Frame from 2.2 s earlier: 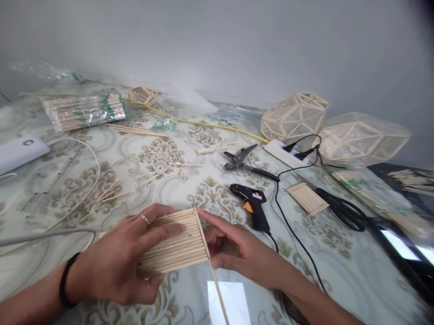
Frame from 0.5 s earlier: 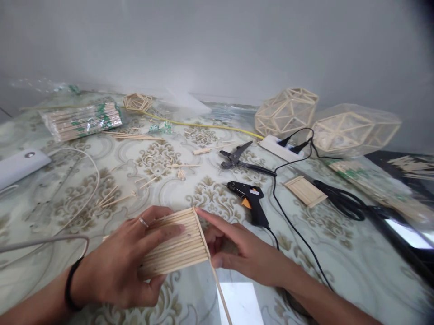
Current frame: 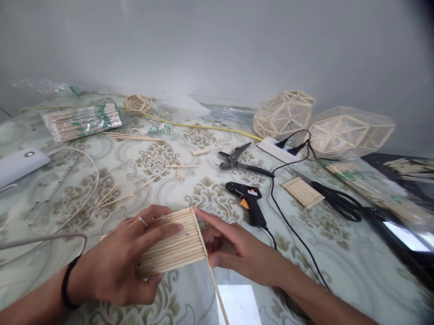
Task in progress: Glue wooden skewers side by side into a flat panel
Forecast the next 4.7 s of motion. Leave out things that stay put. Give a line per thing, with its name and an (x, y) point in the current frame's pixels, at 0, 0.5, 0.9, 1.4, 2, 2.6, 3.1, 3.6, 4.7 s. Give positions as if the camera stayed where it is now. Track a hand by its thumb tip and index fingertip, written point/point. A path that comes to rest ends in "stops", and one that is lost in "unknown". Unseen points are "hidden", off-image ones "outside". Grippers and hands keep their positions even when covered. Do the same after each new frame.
right hand: (205, 264)/(190, 210) (212, 289)/(192, 211) (211, 287)/(192, 210) (208, 284)/(191, 210) (209, 283)/(194, 210) (212, 294)/(192, 209) (210, 292)/(191, 209) (210, 291)/(191, 210) (209, 284)/(191, 210)

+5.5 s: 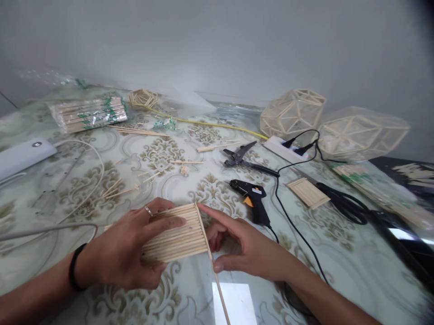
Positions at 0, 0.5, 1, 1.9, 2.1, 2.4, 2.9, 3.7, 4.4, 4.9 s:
right hand: (211, 275)/(196, 205) (211, 275)/(196, 204) (208, 267)/(195, 206) (214, 274)/(196, 204) (213, 275)/(195, 204) (212, 273)/(195, 204) (212, 274)/(195, 205) (210, 267)/(195, 205) (210, 264)/(195, 205) (209, 248)/(194, 204)

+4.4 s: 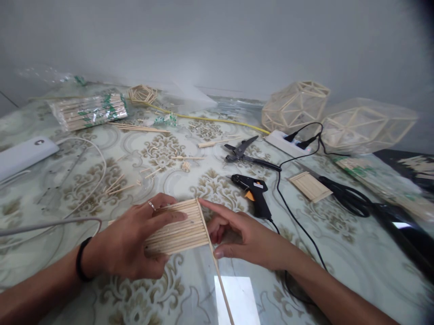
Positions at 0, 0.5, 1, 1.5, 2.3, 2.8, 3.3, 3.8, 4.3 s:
right hand: (211, 256)/(196, 200) (211, 240)/(196, 199) (211, 241)/(196, 200) (211, 239)/(196, 200) (211, 239)/(196, 201) (216, 240)/(196, 201) (219, 239)/(197, 201) (225, 246)/(199, 201) (224, 242)/(197, 201)

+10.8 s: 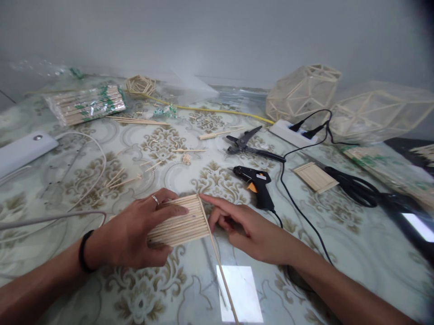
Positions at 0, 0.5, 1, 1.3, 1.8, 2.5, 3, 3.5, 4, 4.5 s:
right hand: (227, 234)/(196, 196) (225, 236)/(197, 197) (229, 238)/(196, 196) (228, 237)/(196, 197) (221, 234)/(195, 197) (226, 234)/(195, 198) (221, 231)/(195, 198) (219, 228)/(195, 198) (218, 229)/(195, 200) (225, 236)/(195, 199)

